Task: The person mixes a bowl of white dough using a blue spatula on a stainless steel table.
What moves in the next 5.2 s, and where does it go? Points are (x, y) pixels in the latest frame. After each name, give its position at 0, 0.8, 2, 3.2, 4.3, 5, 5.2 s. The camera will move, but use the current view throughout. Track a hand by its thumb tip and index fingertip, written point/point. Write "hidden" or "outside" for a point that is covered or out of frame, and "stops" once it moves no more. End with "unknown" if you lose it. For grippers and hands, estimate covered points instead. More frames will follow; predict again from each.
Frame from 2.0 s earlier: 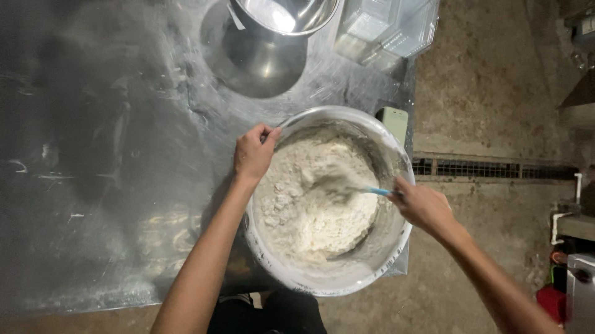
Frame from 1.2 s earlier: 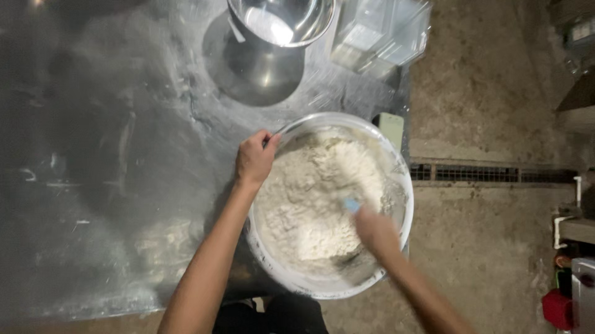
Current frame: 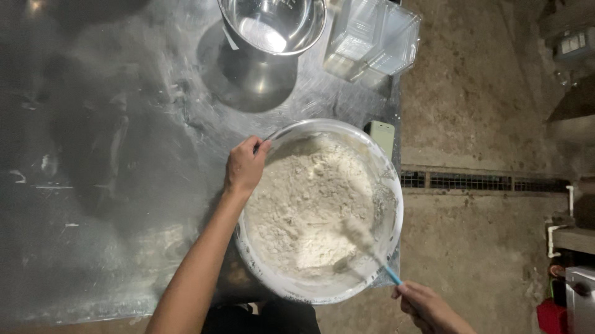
blue spatula: (387, 269) (348, 245) (388, 245) (375, 179) (345, 198) (392, 198) (393, 211)
right hand: (401, 284)/(396, 297) (366, 254)/(366, 259) (408, 259)/(414, 261) (388, 185)/(400, 176) (354, 203)/(366, 202) (413, 204)/(418, 208) (408, 211)/(401, 215)

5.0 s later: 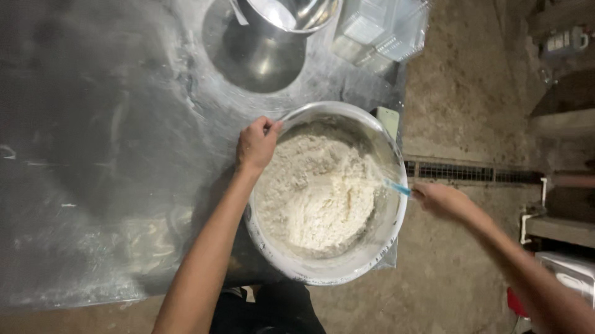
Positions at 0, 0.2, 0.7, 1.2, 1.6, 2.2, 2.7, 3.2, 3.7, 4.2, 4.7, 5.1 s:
blue spatula: (396, 186) (397, 199) (403, 179) (366, 152) (393, 240) (382, 145) (391, 253) (425, 213) (424, 190) (348, 241) (392, 175) (386, 211)
right hand: (417, 194)/(421, 198) (412, 200)/(404, 203) (425, 185)/(413, 173) (372, 156)/(359, 159) (451, 239)/(426, 236) (427, 154)/(402, 145) (460, 272)/(420, 262) (493, 224)/(456, 228) (476, 190)/(453, 189) (400, 238)/(378, 237) (463, 205)/(432, 187) (449, 206)/(417, 210)

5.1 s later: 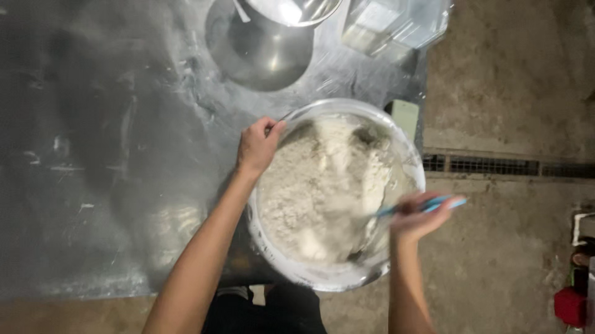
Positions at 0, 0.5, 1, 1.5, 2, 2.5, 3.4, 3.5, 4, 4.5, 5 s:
large metal mixing bowl of dough: (336, 195) (333, 195) (334, 194) (328, 201) (328, 195) (328, 200) (325, 200) (325, 200) (325, 198) (325, 203) (320, 201)
blue spatula: (390, 211) (357, 197) (336, 224) (370, 167) (372, 231) (337, 165) (349, 185) (376, 153) (291, 188) (344, 212) (370, 129)
left hand: (282, 123)/(276, 127) (271, 124)/(265, 128) (275, 125)/(269, 130) (273, 125)/(266, 131) (276, 120)/(270, 125) (273, 118)/(271, 121) (252, 114)/(266, 119) (251, 116)/(265, 122) (250, 114)/(265, 121) (254, 118)/(266, 123) (253, 118)/(266, 123)
right hand: (459, 204)/(425, 209) (391, 208)/(388, 202) (346, 215)/(347, 211) (379, 180)/(383, 183) (389, 252)/(388, 245) (348, 181)/(344, 166) (379, 183)/(366, 185) (398, 166)/(385, 166) (302, 184)/(299, 185) (372, 213)/(357, 204) (391, 132)/(382, 124)

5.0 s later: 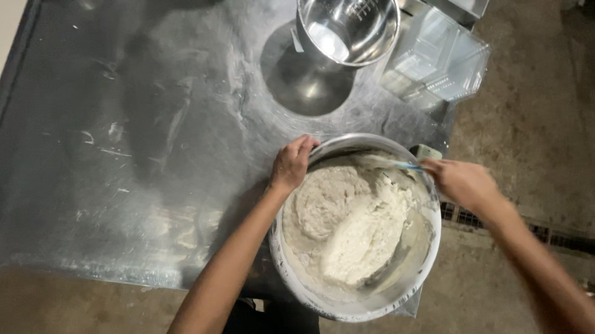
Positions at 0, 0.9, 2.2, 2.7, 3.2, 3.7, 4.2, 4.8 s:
large metal mixing bowl of dough: (355, 227) (350, 223) (347, 224) (352, 225) (353, 214) (339, 221) (344, 217) (352, 212)
blue spatula: (409, 167) (429, 231) (430, 264) (378, 328) (360, 245) (415, 235) (330, 292) (418, 218)
left hand: (309, 135)/(316, 142) (308, 134)/(313, 140) (315, 143)/(314, 143) (317, 146)/(310, 143) (276, 165)/(278, 158) (259, 165)/(269, 178) (240, 205)/(259, 212) (273, 177)/(273, 192)
right hand: (431, 175)/(422, 165) (460, 234)/(442, 224) (445, 276)/(442, 272) (389, 325)/outside (371, 255)/(358, 250) (432, 268)/(424, 250) (339, 305)/(334, 300) (437, 252)/(428, 229)

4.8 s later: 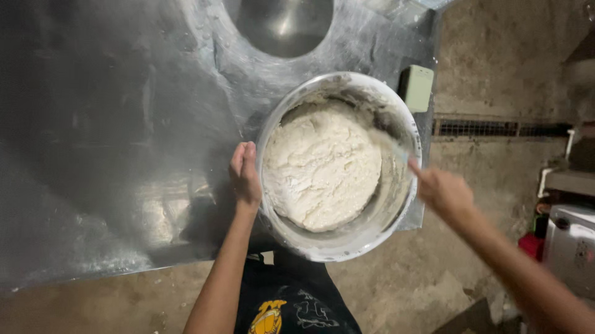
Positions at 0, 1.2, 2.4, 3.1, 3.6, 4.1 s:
large metal mixing bowl of dough: (338, 166) (350, 158) (353, 163) (344, 162) (345, 162) (350, 163)
blue spatula: (403, 156) (349, 213) (426, 177) (378, 210) (356, 192) (415, 178)
left hand: (249, 145)/(253, 160) (265, 143)/(265, 131) stops
right hand: (424, 185)/(414, 165) (367, 229)/(361, 214) (446, 189)/(447, 195) (400, 225)/(396, 222) (363, 208)/(363, 203) (440, 193)/(437, 188)

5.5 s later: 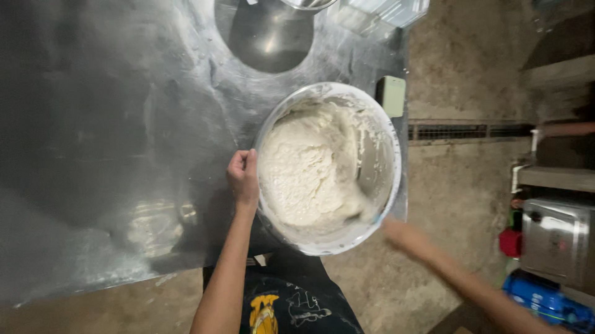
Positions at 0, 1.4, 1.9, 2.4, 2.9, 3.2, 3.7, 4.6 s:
blue spatula: (375, 218) (330, 186) (386, 188) (373, 214) (380, 202) (363, 232) (386, 213) (402, 169)
right hand: (383, 224)/(378, 214) (335, 184)/(336, 193) (401, 206)/(399, 191) (387, 223)/(379, 211) (399, 217)/(387, 197) (374, 232)/(381, 246) (400, 225)/(398, 210) (432, 191)/(413, 182)

